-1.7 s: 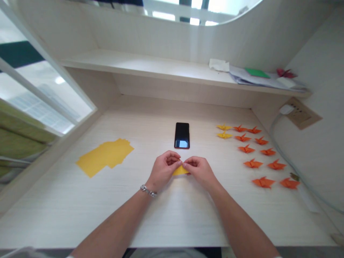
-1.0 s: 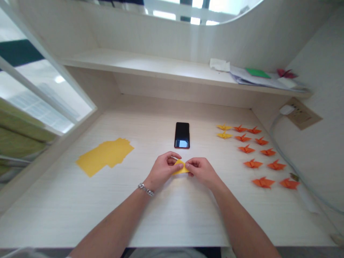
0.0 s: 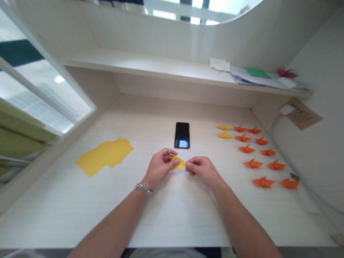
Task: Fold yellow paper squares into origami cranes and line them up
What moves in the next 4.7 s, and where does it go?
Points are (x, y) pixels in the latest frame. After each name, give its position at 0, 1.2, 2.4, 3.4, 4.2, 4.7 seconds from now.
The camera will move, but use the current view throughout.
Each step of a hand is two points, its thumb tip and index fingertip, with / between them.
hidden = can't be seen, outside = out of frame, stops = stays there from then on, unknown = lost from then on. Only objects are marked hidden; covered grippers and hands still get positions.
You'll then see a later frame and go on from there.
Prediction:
folded yellow origami paper: (180, 163) (178, 164) (176, 162) (184, 177) (186, 165) (184, 161)
left hand: (180, 162)/(177, 156) (178, 158)/(177, 159) (175, 154)/(174, 156) (183, 167)/(186, 169) (183, 161)/(182, 159) (189, 170)/(184, 164)
right hand: (186, 164)/(185, 167) (188, 163)/(188, 165) (192, 163)/(190, 164) (188, 165)/(188, 167) (189, 158)/(189, 160) (185, 161)/(184, 160)

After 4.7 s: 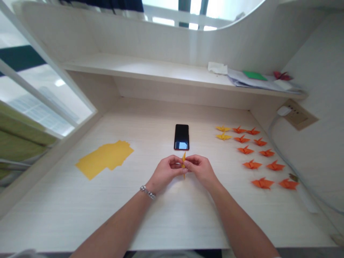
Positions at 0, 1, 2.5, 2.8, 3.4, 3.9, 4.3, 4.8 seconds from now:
folded yellow origami paper: (184, 162) (187, 161) (183, 170) (182, 170) (179, 162) (178, 159) (178, 159) (182, 160)
left hand: (188, 171)/(184, 165) (183, 160)/(183, 156) (180, 163)/(182, 164) (183, 164)/(184, 162) (177, 157)/(179, 156) (175, 154)/(178, 153) (175, 153)/(177, 153) (178, 158)/(177, 155)

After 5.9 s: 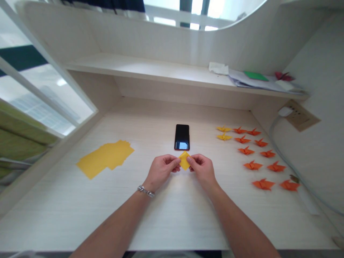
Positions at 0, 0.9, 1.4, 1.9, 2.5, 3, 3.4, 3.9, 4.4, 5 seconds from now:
folded yellow origami paper: (184, 161) (183, 162) (184, 164) (183, 163) (185, 164) (185, 165) (182, 163) (182, 162) (181, 165) (180, 168)
left hand: (181, 160)/(181, 163) (182, 162)/(182, 160) (184, 166)/(184, 164) (186, 166)/(184, 165) (186, 165)/(185, 165) (182, 160)/(182, 162) (184, 163)/(182, 161) (184, 165)/(183, 162) (183, 163)/(183, 162) (182, 162)/(182, 157)
right hand: (188, 158)/(187, 160) (187, 162)/(188, 158) (191, 160)/(190, 158) (189, 159)/(188, 159) (188, 160)/(188, 160) (188, 161)/(188, 160) (186, 162)/(186, 160) stops

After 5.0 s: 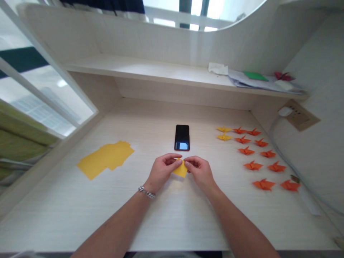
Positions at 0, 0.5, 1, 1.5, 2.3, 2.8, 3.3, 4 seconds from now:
left hand: (182, 162)/(183, 157) (183, 164)/(181, 162) (183, 164)/(182, 162) (183, 165)/(180, 164) (179, 159)/(177, 155) (181, 163)/(179, 155) (179, 159)/(180, 154) (181, 163)/(180, 158)

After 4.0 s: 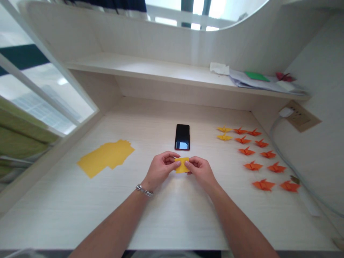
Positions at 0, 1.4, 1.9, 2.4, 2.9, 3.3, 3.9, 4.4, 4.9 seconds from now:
folded yellow origami paper: (182, 166) (182, 173) stops
left hand: (181, 163)/(180, 158) (178, 168)/(179, 166) (177, 167)/(179, 166) (180, 169)/(181, 167) (179, 163)/(182, 162) (182, 166)/(181, 161) (180, 162)/(180, 159) (180, 162)/(180, 158) (181, 160)/(180, 156)
right hand: (185, 163)/(185, 166) (185, 170)/(183, 166) (186, 171)/(184, 167) (183, 169)/(181, 168) stops

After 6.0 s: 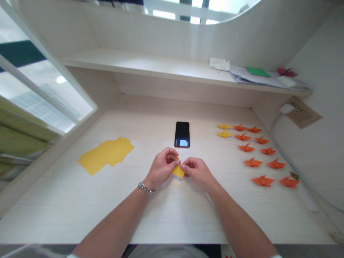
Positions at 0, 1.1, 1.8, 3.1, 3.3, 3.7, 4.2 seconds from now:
folded yellow origami paper: (178, 170) (178, 165) (172, 161) (181, 160) (183, 164) (182, 168) (183, 169)
left hand: (181, 162)/(177, 156) (179, 158)/(175, 153) (173, 154)/(169, 148) (184, 161)/(183, 162) (186, 164)/(185, 164) (185, 165)/(184, 163) (184, 167)/(183, 168)
right hand: (180, 166)/(183, 170) (184, 165)/(184, 169) (187, 168)/(185, 170) (185, 162)/(185, 162) (187, 161)/(188, 161) (188, 164)/(187, 162) (189, 165)/(188, 162)

